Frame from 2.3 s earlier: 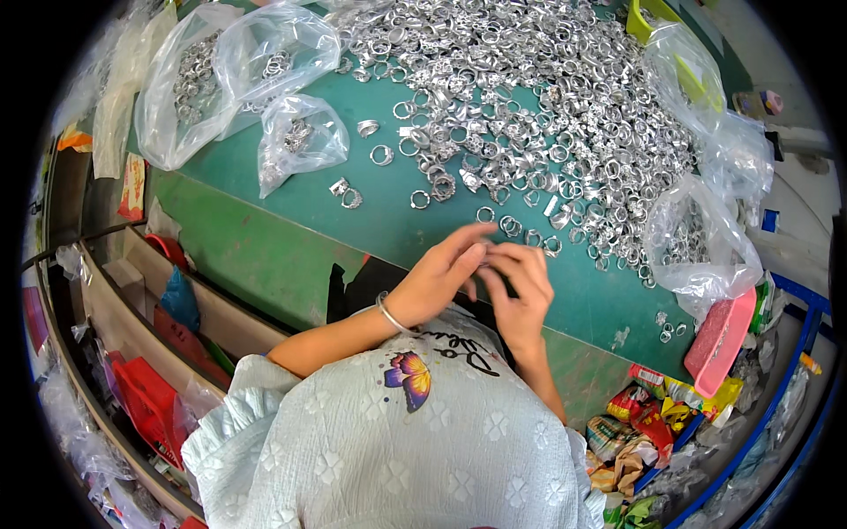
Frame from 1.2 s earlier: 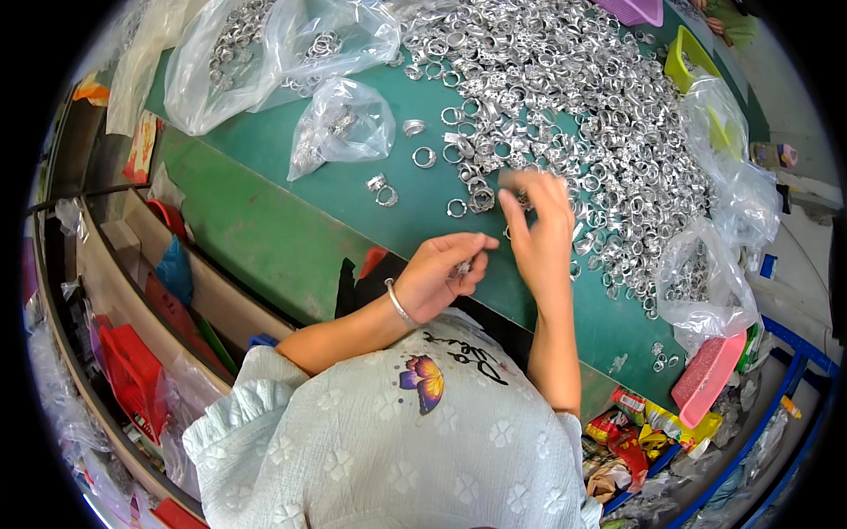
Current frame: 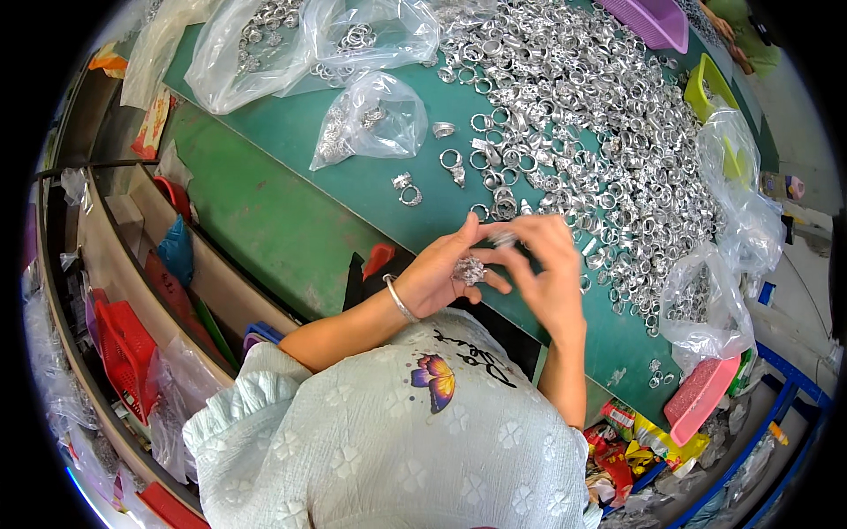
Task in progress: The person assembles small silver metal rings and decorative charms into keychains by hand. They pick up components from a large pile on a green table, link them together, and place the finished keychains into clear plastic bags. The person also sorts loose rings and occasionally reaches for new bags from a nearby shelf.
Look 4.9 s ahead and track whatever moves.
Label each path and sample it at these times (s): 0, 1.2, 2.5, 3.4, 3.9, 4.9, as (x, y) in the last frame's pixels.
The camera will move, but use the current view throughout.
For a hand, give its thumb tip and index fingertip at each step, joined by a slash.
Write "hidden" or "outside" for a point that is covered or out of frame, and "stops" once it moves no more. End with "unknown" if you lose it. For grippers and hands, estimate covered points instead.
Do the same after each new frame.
bunch of silver rings: (468, 270) (445, 259) (488, 221) (498, 251) (500, 288) (523, 304)
left hand: (484, 229)/(506, 242) (470, 251)/(480, 246) (512, 211)/(523, 205) (528, 227)/(537, 222) (521, 273)/(525, 274) (547, 295)/(551, 290)
right hand: (512, 240)/(518, 226) (564, 224)/(565, 216) (586, 194)/(594, 176) (585, 206)/(591, 208) (532, 260)/(576, 239) (590, 292)/(593, 293)

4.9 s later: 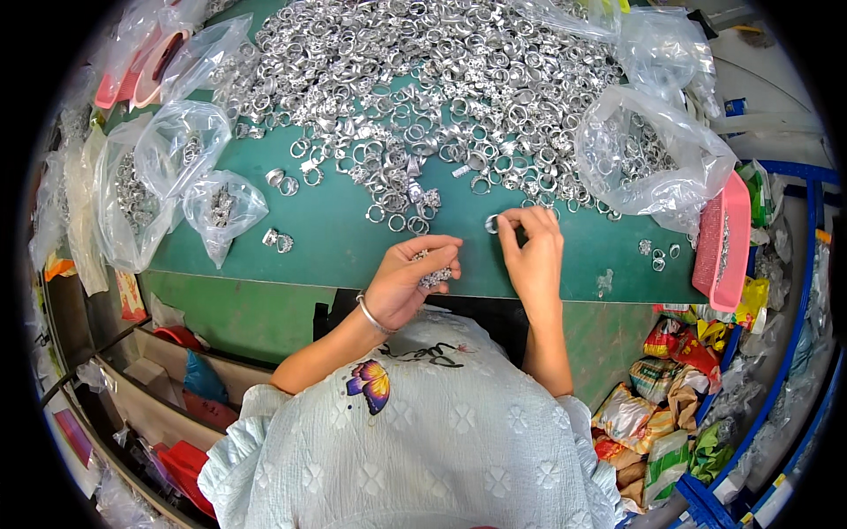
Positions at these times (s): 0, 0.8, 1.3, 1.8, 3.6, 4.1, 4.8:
bunch of silver rings: (433, 272) (420, 261) (391, 261) (394, 275) (385, 287) (378, 290) (384, 285)
left hand: (449, 250)/(458, 242) (446, 255)/(452, 245) (421, 257)/(427, 240) (396, 255)/(405, 243) (384, 265)/(404, 249) (375, 258)/(391, 253) (374, 254)/(393, 239)
right hand: (507, 218)/(513, 217) (520, 200)/(527, 186) (463, 214)/(457, 195) (468, 182)/(467, 171) (430, 201)/(434, 181) (431, 236)/(434, 215) (416, 228)/(423, 221)

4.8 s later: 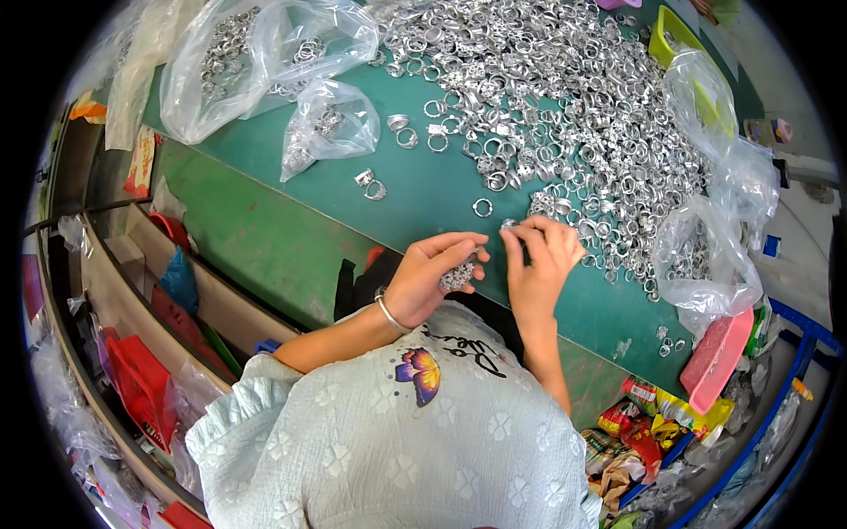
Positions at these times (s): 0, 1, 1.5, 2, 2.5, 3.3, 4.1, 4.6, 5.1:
bunch of silver rings: (458, 275) (457, 254) (447, 246) (448, 230) (453, 231) (341, 166) hidden hidden hidden
ornate silver ring: hidden hidden hidden (531, 143) (510, 189) hidden hidden hidden hidden
left hand: (466, 243)/(482, 236) (474, 234)/(486, 228) (460, 225)/(472, 224) (464, 211)/(475, 207) (471, 214)/(482, 206) (329, 138)/(361, 124) outside (444, 180)/(462, 161) (500, 210)/(522, 179)
right hand: (507, 236)/(517, 233) (482, 167)/(499, 120) (537, 136)/(541, 117) (532, 153)/(532, 128) (515, 197)/(516, 166) (532, 233)/(529, 222) (521, 272)/(521, 263) (523, 261)/(535, 245) (553, 227)/(563, 212)

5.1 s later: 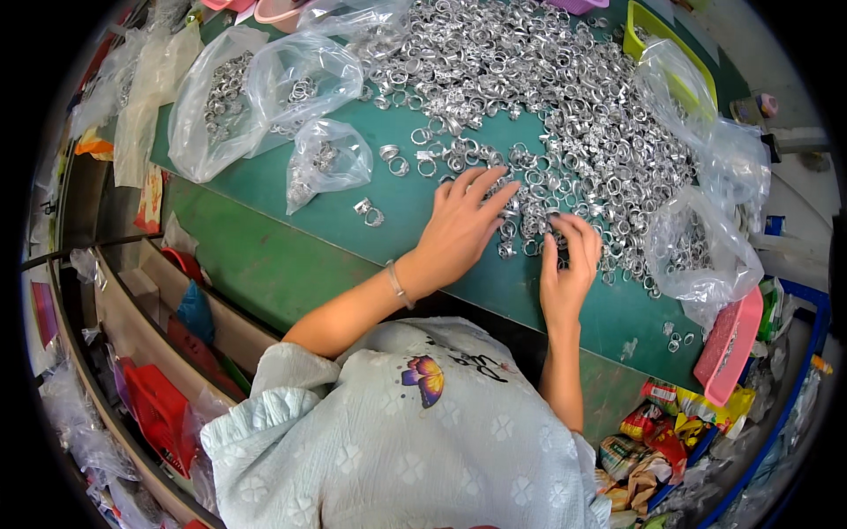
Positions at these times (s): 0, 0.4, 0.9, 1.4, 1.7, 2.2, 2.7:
silver ring with wide patterned face: hidden (460, 187) (472, 237) (472, 233) (454, 233) (445, 251) hidden
silver ring with flower face: hidden hidden (525, 199) (513, 230) (509, 236) hidden hidden
left hand: (493, 226)/(509, 194) (466, 197)/(465, 170) (458, 229)/(478, 220) (454, 221)/(479, 219) (455, 235)/(472, 216) (445, 265)/(473, 244) (452, 259)/(470, 241)
right hand: (545, 237)/(553, 222) (541, 215)/(545, 201) (532, 197)/(525, 203) (533, 221)/(517, 230) (527, 223)/(513, 235) outside (507, 173)/(511, 152)

